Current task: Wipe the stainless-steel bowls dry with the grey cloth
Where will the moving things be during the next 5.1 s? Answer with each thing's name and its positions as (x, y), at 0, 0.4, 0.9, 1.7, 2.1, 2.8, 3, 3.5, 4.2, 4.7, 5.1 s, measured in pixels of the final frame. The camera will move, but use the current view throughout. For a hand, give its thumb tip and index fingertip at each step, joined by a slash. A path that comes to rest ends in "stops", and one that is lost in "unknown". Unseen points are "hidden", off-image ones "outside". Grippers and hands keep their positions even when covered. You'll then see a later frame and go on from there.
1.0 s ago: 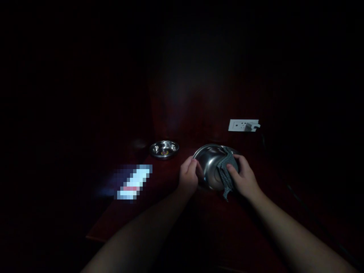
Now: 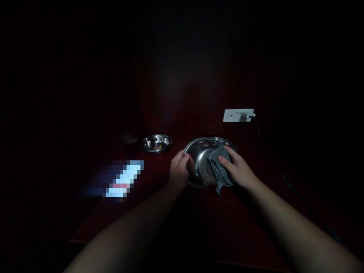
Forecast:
grey cloth: (220, 167) (221, 166) (218, 166) (218, 166) (226, 160) (221, 166) (221, 165) (221, 167) (221, 167) (225, 162) (222, 164)
left hand: (189, 155)/(191, 161) (189, 155)/(193, 160) (190, 156)/(195, 156) (189, 156)/(193, 157) (197, 159)/(199, 149) (194, 155)/(196, 150) (194, 155)/(196, 151) (194, 155)/(196, 151) (192, 155)/(193, 150) (199, 161)/(199, 149) (199, 161)/(197, 152)
right hand: (218, 157)/(216, 147) (220, 158)/(217, 144) (218, 157)/(216, 145) (218, 158)/(222, 148) (226, 149)/(226, 148) (220, 155)/(218, 148) (220, 156)/(221, 146) (219, 156)/(220, 151) (219, 156)/(221, 149) (225, 150)/(226, 149) (221, 153)/(221, 150)

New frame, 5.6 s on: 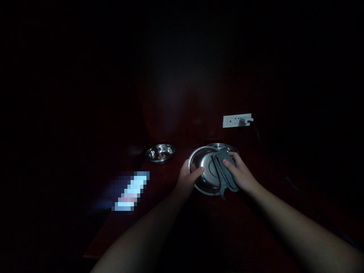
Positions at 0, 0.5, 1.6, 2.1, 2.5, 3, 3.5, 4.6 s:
stainless-steel bowl: (210, 171) (209, 173) (212, 179) (212, 179) (215, 168) (211, 175) (212, 181) (212, 171)
grey cloth: (225, 171) (224, 174) (226, 178) (226, 177) (231, 167) (225, 173) (226, 179) (227, 168)
left hand: (203, 168)/(200, 159) (202, 168)/(200, 161) (204, 169)/(203, 161) (200, 164)/(197, 157) (208, 172)/(205, 163) (208, 174)/(202, 163) stops
right hand: (223, 160)/(223, 157) (221, 162)/(222, 158) (221, 167)/(223, 162) (220, 166)/(223, 160) (226, 156)/(231, 156) (221, 162)/(223, 160) (218, 168)/(221, 162) (223, 159)/(226, 156)

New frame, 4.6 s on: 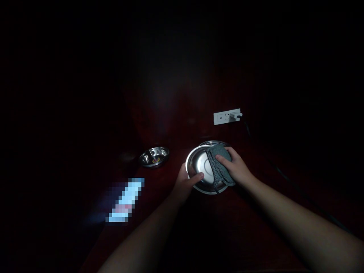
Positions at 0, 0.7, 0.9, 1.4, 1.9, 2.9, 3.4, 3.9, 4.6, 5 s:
grey cloth: (221, 165) (218, 171) stops
right hand: (216, 156)/(219, 153) (212, 162)/(211, 153) (214, 160)/(212, 153) (215, 159)/(215, 153) stops

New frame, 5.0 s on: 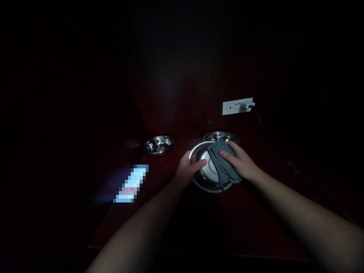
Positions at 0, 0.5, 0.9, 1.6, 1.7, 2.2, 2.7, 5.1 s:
stainless-steel bowl: (212, 167) (212, 166) (211, 167) (213, 156) stops
grey cloth: (225, 162) (225, 162) (224, 163) (229, 153) (228, 153) stops
left hand: (206, 161)/(201, 152) (209, 162)/(201, 151) (207, 161)/(200, 151) (210, 169)/(204, 152) (209, 168)/(203, 151) (206, 163)/(202, 150) (207, 163)/(202, 148) unknown
right hand: (220, 152)/(220, 147) (219, 152)/(220, 147) (219, 152)/(220, 147) (227, 141)/(228, 139) (227, 142)/(227, 140) (225, 144)/(224, 142) stops

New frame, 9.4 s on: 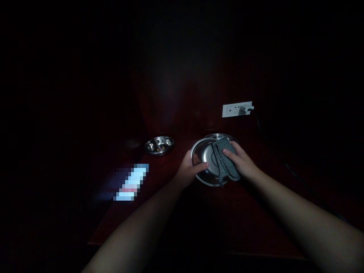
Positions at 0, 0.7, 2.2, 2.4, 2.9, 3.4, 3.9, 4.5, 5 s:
left hand: (209, 164)/(202, 149) (209, 165)/(202, 150) (210, 164)/(203, 150) (210, 164)/(203, 150) (209, 164)/(202, 151) (203, 156)/(199, 152) (213, 172)/(206, 148) (208, 163)/(201, 147) (210, 164)/(203, 149)
right hand: (223, 149)/(221, 145) (223, 150)/(222, 146) (223, 150)/(222, 146) (222, 149)/(222, 146) (222, 149)/(224, 145) (224, 147)/(229, 144) (227, 145)/(229, 144) (222, 150)/(223, 145) (222, 151)/(223, 146)

